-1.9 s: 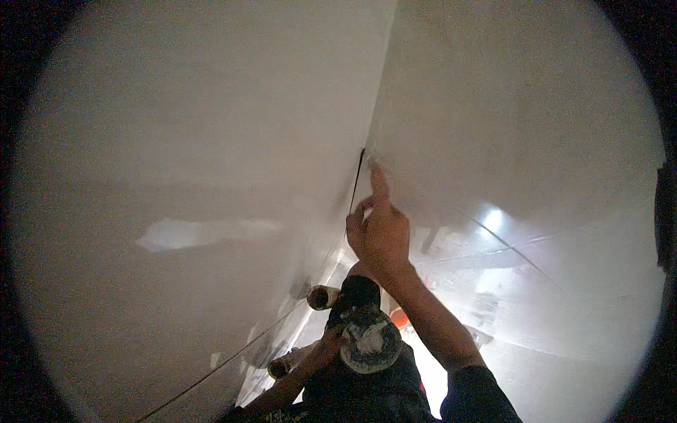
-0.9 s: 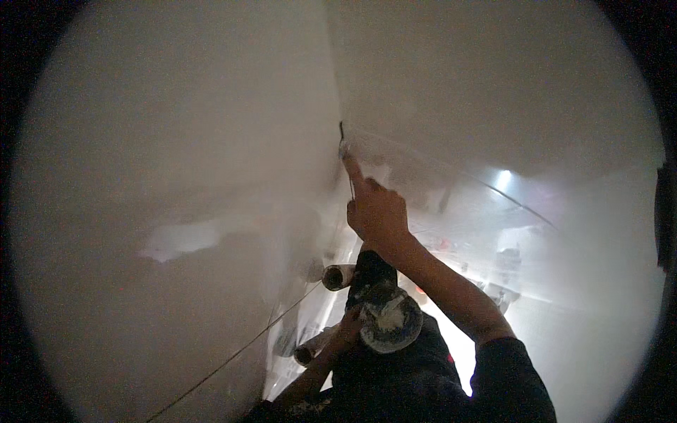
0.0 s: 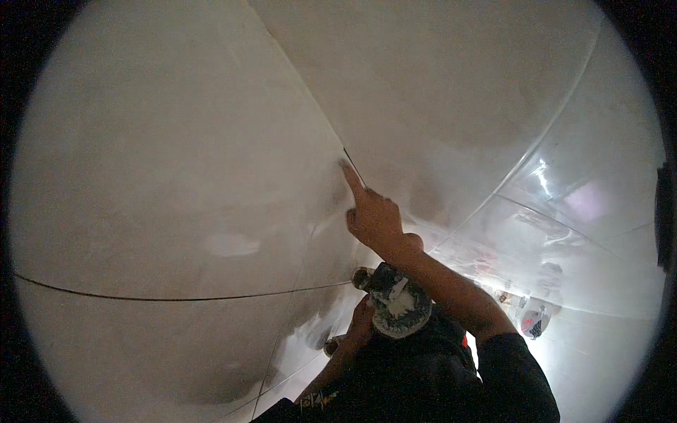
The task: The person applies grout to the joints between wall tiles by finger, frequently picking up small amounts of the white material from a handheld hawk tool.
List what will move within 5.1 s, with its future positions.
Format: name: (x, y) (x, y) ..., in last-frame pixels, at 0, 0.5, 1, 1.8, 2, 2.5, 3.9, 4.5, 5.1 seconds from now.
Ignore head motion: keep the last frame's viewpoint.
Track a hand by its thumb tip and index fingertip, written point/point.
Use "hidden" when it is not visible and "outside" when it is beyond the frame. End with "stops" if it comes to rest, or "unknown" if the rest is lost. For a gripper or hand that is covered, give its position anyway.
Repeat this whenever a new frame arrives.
grout-smeared dark hawk trowel: (400, 304) (406, 291) (421, 295) (418, 266) (418, 259) (431, 259) (434, 259) (443, 266) (444, 267)
left hand: (373, 304)/(376, 294) (382, 293)/(387, 282) (398, 296)/(400, 283) (386, 268)/(396, 270) (384, 263)/(398, 266) (407, 262)/(412, 266) (411, 266)/(410, 261) (412, 280)/(414, 272) (409, 276)/(407, 268)
right hand: (357, 214)/(348, 167) (341, 150)/(329, 76) (401, 211)/(391, 160) (422, 313)/(436, 270) (426, 307)/(436, 266) (454, 230)/(453, 171) unknown

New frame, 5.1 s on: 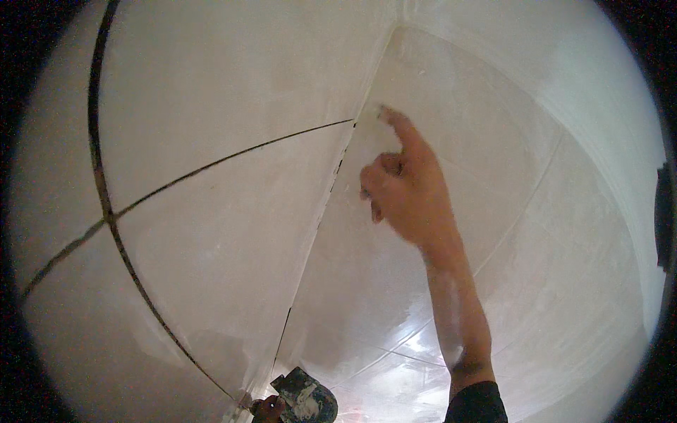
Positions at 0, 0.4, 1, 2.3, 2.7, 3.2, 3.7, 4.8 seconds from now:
right hand: (363, 173)/(381, 113) (358, 153)/(381, 91) (358, 204)/(354, 150) (344, 220)/(356, 162) (344, 209)/(356, 148) (358, 190)/(373, 135) (341, 217)/(356, 156) (358, 179)/(376, 119)

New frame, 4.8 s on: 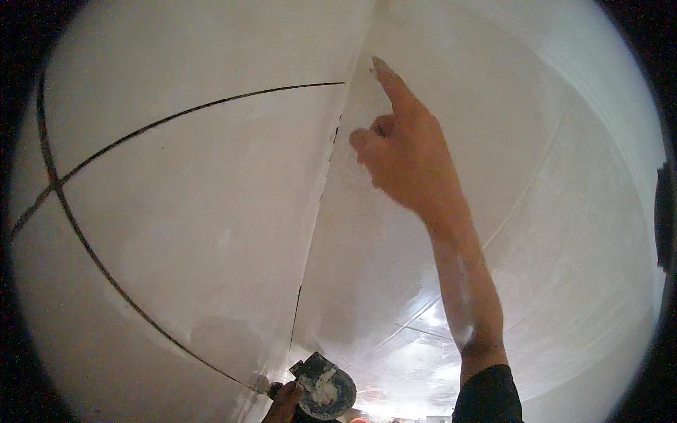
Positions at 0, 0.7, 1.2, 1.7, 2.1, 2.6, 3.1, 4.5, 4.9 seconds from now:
left hand: (294, 389)/(297, 383) (296, 392)/(299, 386) (299, 385)/(301, 381) (290, 385)/(299, 386) (294, 386)/(300, 386) (310, 387)/(312, 387) (311, 390)/(311, 391) stops
right hand: (365, 136)/(377, 70) (335, 215)/(338, 151) (322, 422)/(320, 388) unknown

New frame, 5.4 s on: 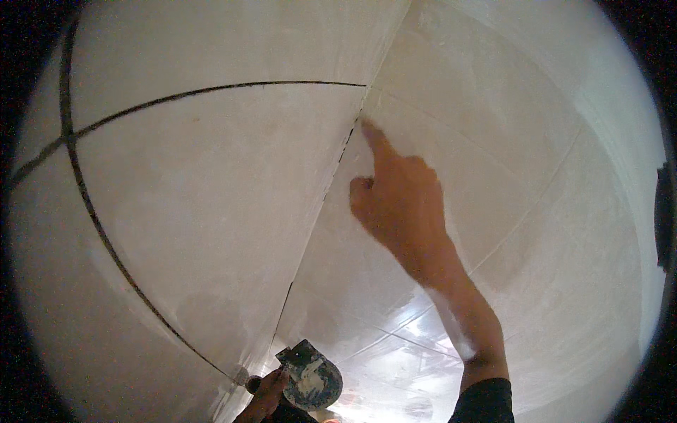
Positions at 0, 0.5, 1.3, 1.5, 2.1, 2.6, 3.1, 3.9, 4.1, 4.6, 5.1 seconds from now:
grout-smeared dark hawk trowel: (310, 375) (308, 376) hidden hidden hidden hidden hidden (304, 378) (307, 379) (305, 376) (289, 369)
right hand: (375, 183)/(379, 122) (362, 178)/(378, 110) (362, 177)/(383, 116) (340, 201)/(361, 141) (358, 178)/(378, 121) (357, 214)/(377, 163) (351, 203)/(368, 149) (372, 190)/(388, 126) (363, 202)/(380, 138) (337, 197)/(356, 131) (309, 397)/(309, 371)

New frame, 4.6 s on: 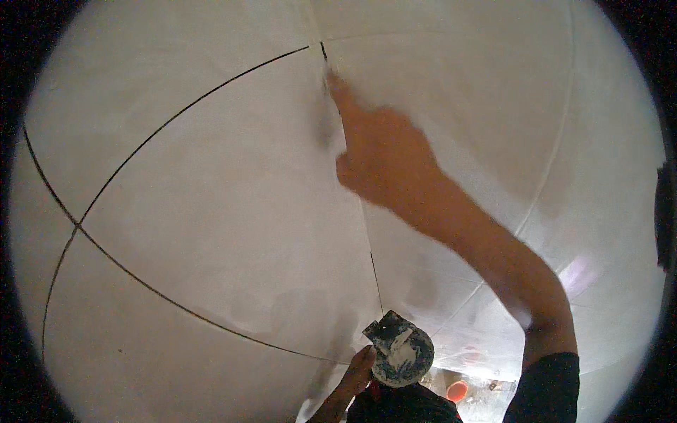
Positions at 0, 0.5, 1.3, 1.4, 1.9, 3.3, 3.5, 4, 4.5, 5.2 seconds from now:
grout-smeared dark hawk trowel: (400, 349) (385, 343) (396, 345) (401, 342) (405, 342) (404, 350) (413, 350) (403, 352) stops
right hand: (353, 157)/(340, 84) (392, 373)/(394, 344) (388, 389)/(403, 349) (393, 386)/(408, 348) (396, 382)/(404, 345) (353, 112)/(346, 43) (382, 180)/(374, 116) (361, 152)/(349, 82) (367, 158)/(359, 93) (364, 176)/(351, 106)

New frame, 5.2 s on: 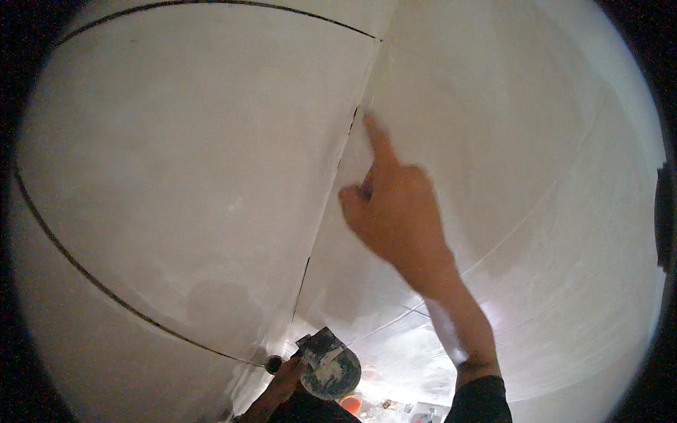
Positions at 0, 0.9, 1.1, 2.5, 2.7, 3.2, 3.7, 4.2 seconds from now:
grout-smeared dark hawk trowel: (329, 365) (325, 362) (325, 364) (326, 345) (321, 335) (317, 348) stops
left hand: (306, 363)/(312, 365) (302, 362)/(309, 365) (303, 362)/(310, 365) (294, 342)/(304, 345) (295, 337)/(304, 340) (288, 344)/(298, 349) (281, 344)/(290, 348) (287, 346)/(296, 350)
right hand: (362, 192)/(374, 117) (357, 171)/(380, 95) (353, 170)/(376, 98) (324, 387)/(342, 359) (329, 375)/(340, 349) (356, 125)/(378, 59) (346, 122)/(368, 51) (322, 153)/(340, 75)

